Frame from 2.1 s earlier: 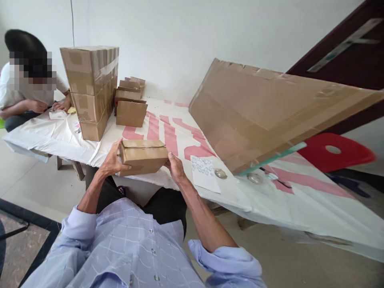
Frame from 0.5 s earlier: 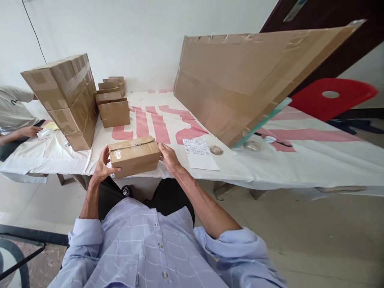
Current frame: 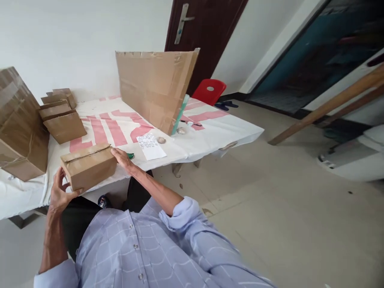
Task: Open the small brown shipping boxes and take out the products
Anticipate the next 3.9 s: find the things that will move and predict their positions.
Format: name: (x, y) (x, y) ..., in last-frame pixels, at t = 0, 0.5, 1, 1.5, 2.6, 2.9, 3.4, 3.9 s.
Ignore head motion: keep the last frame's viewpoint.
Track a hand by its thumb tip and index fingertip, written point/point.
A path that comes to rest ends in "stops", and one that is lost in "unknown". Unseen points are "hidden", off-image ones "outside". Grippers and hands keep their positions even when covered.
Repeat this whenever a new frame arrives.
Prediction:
small brown cardboard box: (89, 167) (98, 164) (98, 170) (99, 170) (102, 170) (101, 171) (99, 171) (99, 162)
small white sticker: hidden (89, 167) (98, 165) (98, 166) hidden hidden (100, 168) (125, 135)
left hand: (84, 190)/(66, 166) (103, 184)/(80, 160) (110, 181)/(89, 156) (111, 181)/(91, 157) (110, 182)/(92, 157) (110, 183)/(91, 157) (110, 182)/(91, 157) (103, 181)/(83, 157)
right hand: (110, 146)/(108, 153) (107, 150)/(99, 145) (96, 163)/(93, 166) (97, 163)/(96, 167) (97, 161)/(95, 162) (96, 161)/(94, 163) (96, 162)/(96, 167) (126, 136)/(129, 137)

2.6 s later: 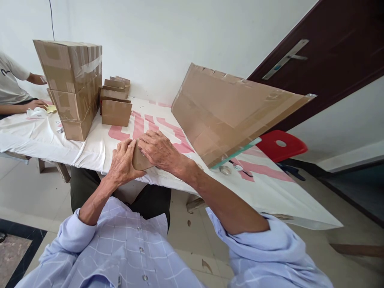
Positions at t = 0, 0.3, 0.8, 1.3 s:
small brown cardboard box: (140, 158) (140, 158) (139, 157) (142, 149)
small white sticker: hidden hidden (144, 155) (186, 137)
left hand: (142, 172)/(139, 141) (142, 172)/(139, 141) (142, 172)/(138, 141) (137, 167)/(132, 137)
right hand: (141, 147)/(137, 148) (141, 147)/(136, 148) (143, 148)/(140, 152) (187, 138)/(187, 141)

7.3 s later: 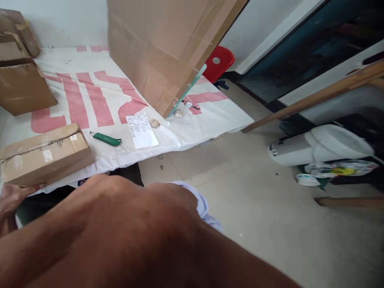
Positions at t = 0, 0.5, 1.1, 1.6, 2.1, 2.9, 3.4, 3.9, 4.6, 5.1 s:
small brown cardboard box: hidden hidden (58, 164) (54, 172) (56, 174) (55, 172) (55, 168) (53, 169) stops
green utility knife: (106, 139) (106, 139) (106, 139) (106, 139) (106, 139) (110, 145) (102, 119) (61, 145) (58, 149) (104, 127)

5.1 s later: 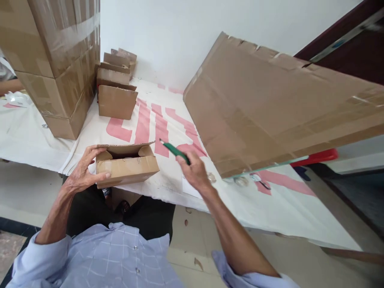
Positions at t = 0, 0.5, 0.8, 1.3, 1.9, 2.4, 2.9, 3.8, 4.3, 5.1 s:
small brown cardboard box: (126, 165) (124, 163) (123, 164) (123, 163) (126, 163) (125, 159) (127, 156) (126, 155) (127, 155) (128, 159)
green utility knife: (175, 151) (173, 157) (172, 160) (171, 165) stops
strip of clear packing tape: hidden hidden hidden hidden (136, 158) (186, 132) (230, 161) (217, 161) hidden hidden
left hand: (111, 173)/(109, 151) (113, 167)/(107, 149) (112, 164)/(108, 148) (114, 160)/(110, 155) (114, 157)/(111, 149) (116, 155)/(111, 144) (116, 151)/(119, 139) (114, 148)/(114, 140) (113, 151)/(112, 141) (115, 155)/(112, 144)
right hand: (177, 157)/(176, 157) (145, 157)/(138, 155) (131, 157)/(125, 157) (129, 151)/(125, 157) (133, 165)/(128, 172) (186, 128)/(187, 135) (230, 157)/(235, 162) (212, 164)/(215, 160) (212, 167)/(209, 171) (219, 172)/(214, 173)

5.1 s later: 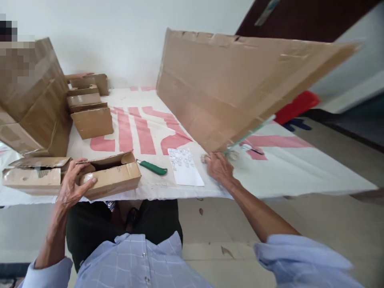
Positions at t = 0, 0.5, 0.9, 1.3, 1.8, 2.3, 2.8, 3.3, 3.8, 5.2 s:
small white sticker: hidden hidden hidden (133, 167) (134, 171) (172, 170) (201, 164) (213, 166) (213, 166) (203, 165)
left hand: (95, 177)/(91, 167) (92, 183)/(92, 174) (94, 181)/(92, 167) (94, 177)/(87, 161) (134, 173)/(131, 170) (178, 169)/(168, 170) (207, 163)/(194, 166) (215, 167)/(202, 169) (215, 168)/(202, 168) (200, 165)/(194, 164)
right hand: (205, 158)/(202, 160) (161, 150)/(158, 145) (119, 154)/(121, 159) (139, 140)/(129, 148) (153, 144)/(137, 154) (194, 143)/(176, 152) (234, 150)/(210, 153) (250, 158)/(222, 155) (249, 155)/(225, 154) (238, 148)/(214, 150)

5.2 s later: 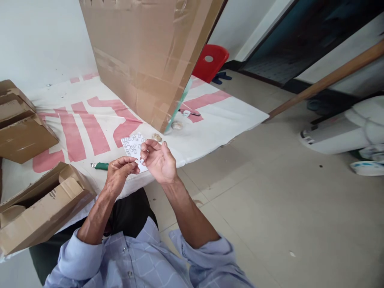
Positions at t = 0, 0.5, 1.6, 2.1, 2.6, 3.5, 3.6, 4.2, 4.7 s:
small white sticker: (141, 162) (142, 163) (143, 169) (158, 153) (147, 146) (143, 147) (143, 147) stops
left hand: (138, 163)/(136, 162) (144, 163)/(139, 162) (146, 166)/(142, 169) (148, 172)/(151, 169) (144, 176)/(143, 179) (144, 175)/(145, 178) (145, 173)/(146, 174) (151, 170)/(151, 162) (153, 170)/(152, 161)
right hand: (162, 136)/(146, 143) (160, 139)/(145, 145) (144, 169)/(144, 172) (156, 152)/(158, 156) (150, 148)/(150, 151) (147, 146)/(146, 148) (148, 147)/(147, 147) stops

